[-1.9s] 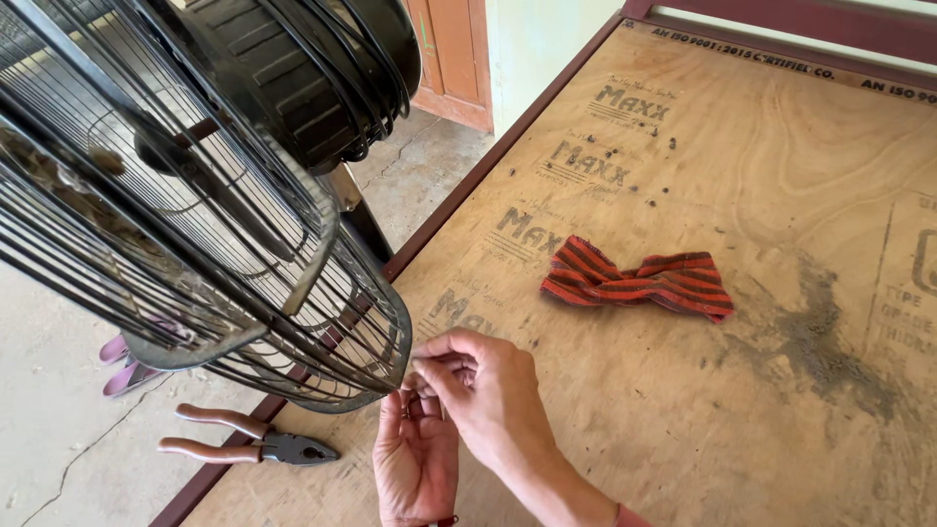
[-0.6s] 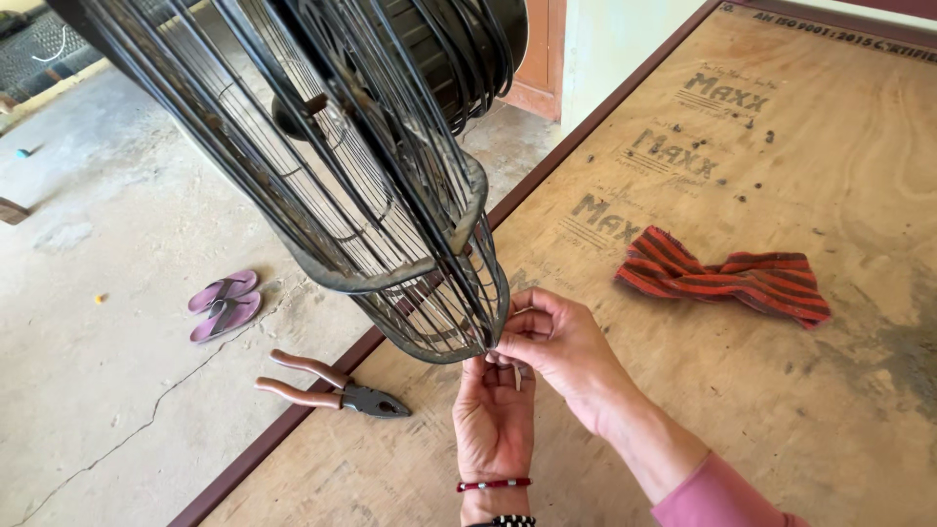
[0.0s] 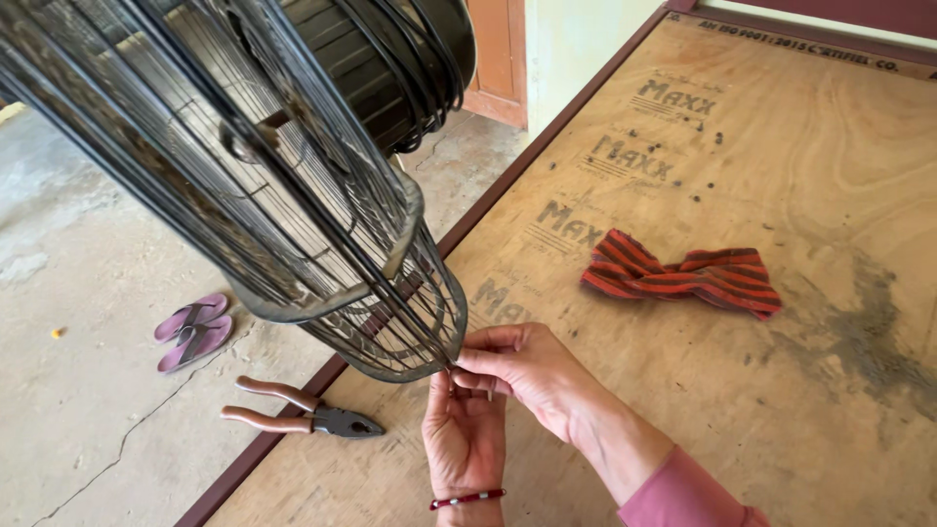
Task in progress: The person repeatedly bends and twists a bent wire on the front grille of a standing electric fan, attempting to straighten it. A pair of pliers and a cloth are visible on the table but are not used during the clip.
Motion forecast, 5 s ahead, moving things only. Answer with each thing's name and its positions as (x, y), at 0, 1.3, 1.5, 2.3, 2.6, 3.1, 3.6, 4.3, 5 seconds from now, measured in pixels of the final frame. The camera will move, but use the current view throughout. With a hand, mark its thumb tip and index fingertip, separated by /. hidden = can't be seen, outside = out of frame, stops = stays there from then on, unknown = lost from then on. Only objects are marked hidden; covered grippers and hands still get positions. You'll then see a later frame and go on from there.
right hand: (459, 354)/(452, 353) (461, 353)/(461, 348) (459, 353)/(460, 338) (457, 352)/(462, 331) (458, 353)/(459, 336) (461, 349)/(451, 348) (458, 355)/(451, 350) (460, 352)/(452, 346) (461, 354)/(460, 354)

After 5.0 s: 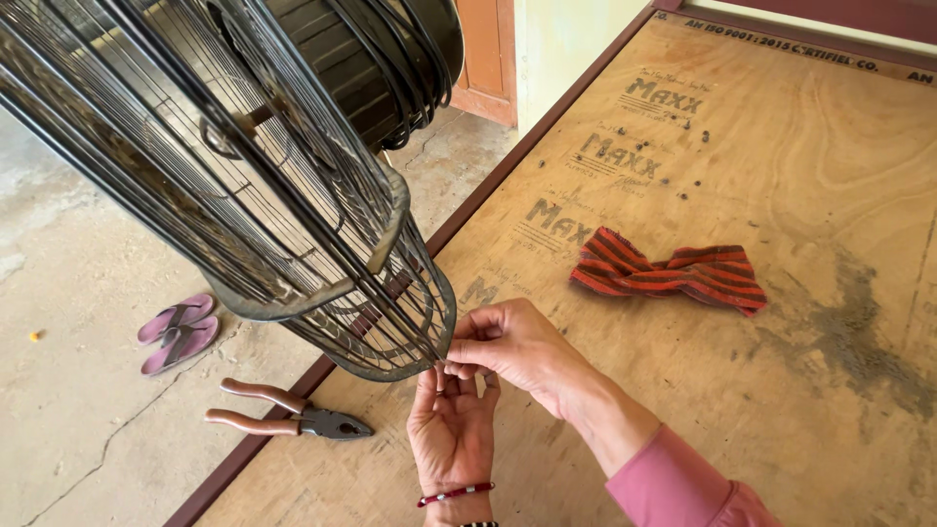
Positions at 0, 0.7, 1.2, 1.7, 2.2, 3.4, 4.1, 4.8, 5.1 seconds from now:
right hand: (445, 353)/(445, 353) (444, 353)/(438, 353) (443, 349)/(436, 348) (442, 343)/(438, 352) (472, 325)/(447, 350) (443, 348)/(439, 350) (450, 356)/(442, 354) stops

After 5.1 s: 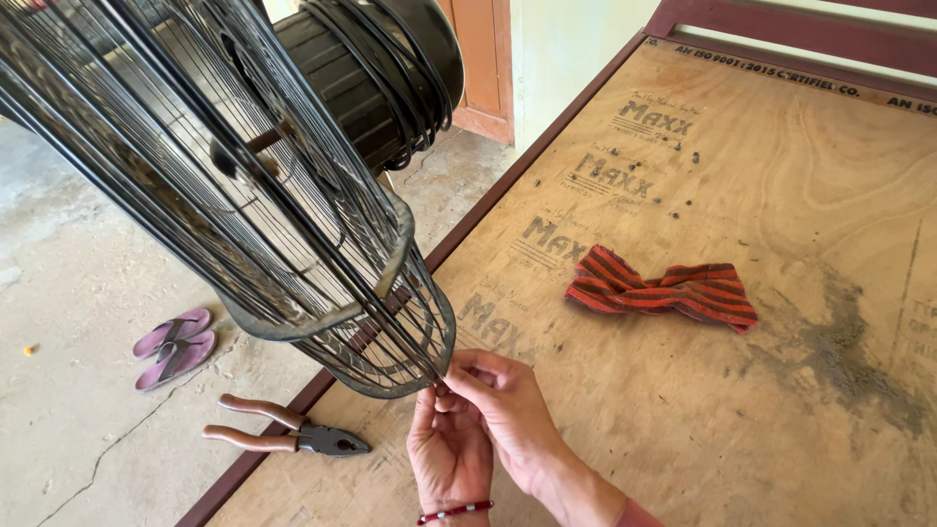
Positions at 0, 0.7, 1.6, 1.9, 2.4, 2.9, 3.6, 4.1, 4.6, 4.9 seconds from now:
right hand: (447, 371)/(437, 367) (453, 372)/(439, 372) (479, 347)/(455, 364) (481, 350)/(460, 369) (473, 357)/(449, 365) (460, 364)/(438, 365) (448, 373)/(438, 368) (446, 366)/(438, 364) (441, 368)/(435, 368) (457, 359)/(441, 362)

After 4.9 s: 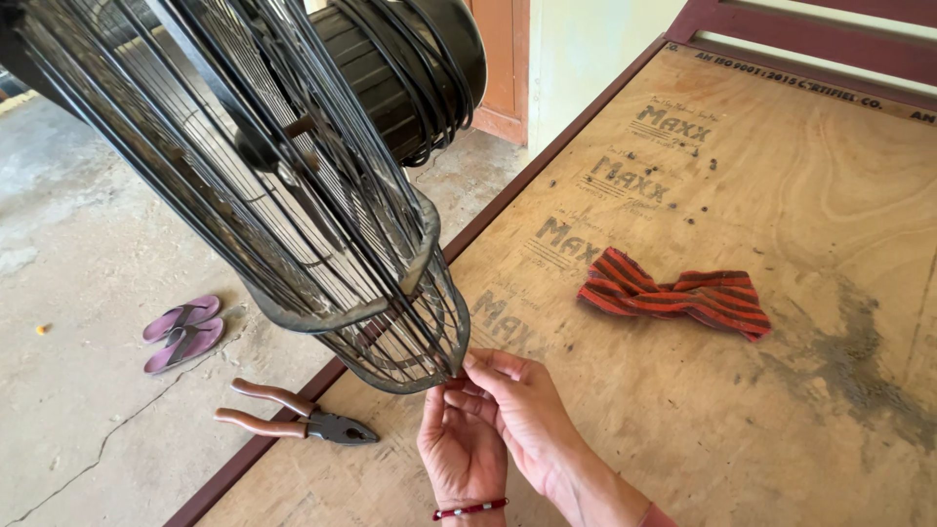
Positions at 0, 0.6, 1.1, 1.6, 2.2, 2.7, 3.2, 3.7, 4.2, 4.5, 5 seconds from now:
left hand: (432, 385)/(441, 367) (429, 387)/(441, 368) (436, 386)/(446, 364) (438, 382)/(454, 362) (399, 369)/(440, 354) (407, 366)/(429, 357) (411, 363)/(435, 361) (421, 368)/(441, 368) (422, 368)/(443, 368) (432, 369)/(455, 371) (439, 397)/(453, 388)
right hand: (472, 357)/(455, 360) (464, 368)/(454, 363) (467, 366)/(460, 365) (447, 379)/(454, 348) (444, 381)/(451, 352) (444, 382)/(456, 349) (443, 381)/(453, 365) (437, 389)/(452, 362) (445, 389)/(469, 354) (436, 394)/(453, 366) (443, 391)/(455, 378)

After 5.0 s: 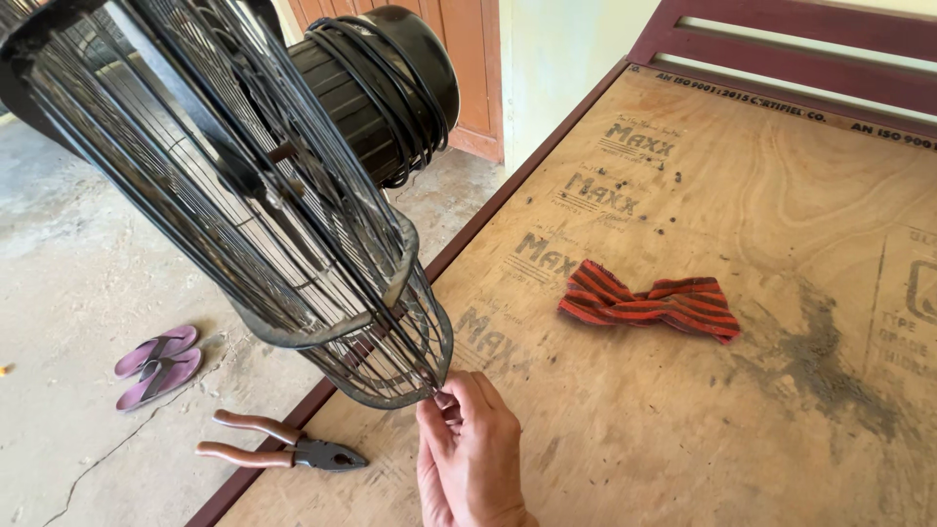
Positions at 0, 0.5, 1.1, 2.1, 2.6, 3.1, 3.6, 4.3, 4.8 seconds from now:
left hand: (422, 412)/(435, 402) (414, 400)/(438, 381) (421, 400)/(432, 380) (417, 399)/(429, 383) (421, 394)/(430, 381) (420, 391)/(432, 378) (419, 397)/(430, 385) stops
right hand: (424, 404)/(435, 391) (428, 404)/(430, 386) (451, 377)/(450, 368) (436, 382)/(429, 384) (454, 370)/(442, 371) (463, 365)/(449, 374) (447, 375)/(439, 371) (439, 379)/(433, 373) (440, 380)/(432, 376)

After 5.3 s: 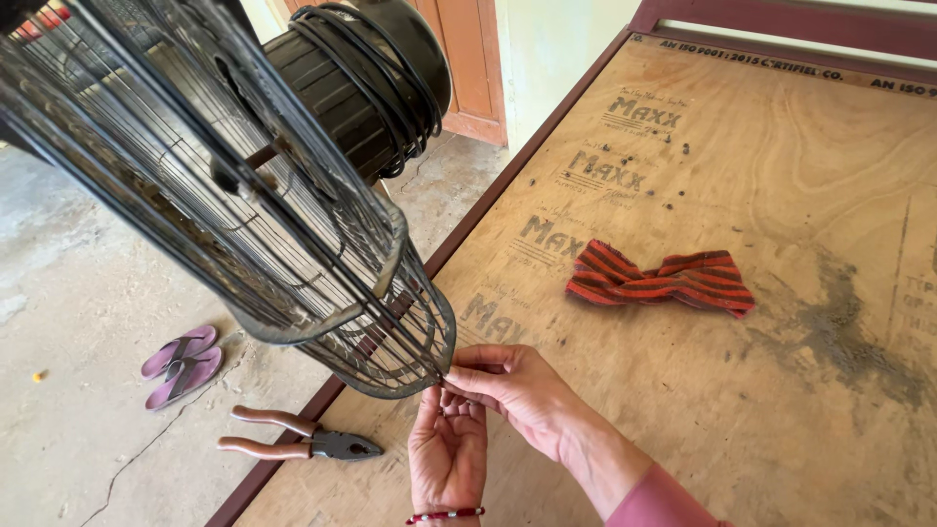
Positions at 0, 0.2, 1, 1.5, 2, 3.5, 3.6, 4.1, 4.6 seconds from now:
right hand: (452, 372)/(444, 366) (452, 370)/(442, 367) (456, 366)/(447, 364) (449, 368)/(443, 392) (453, 364)/(447, 361) (458, 374)/(449, 369) stops

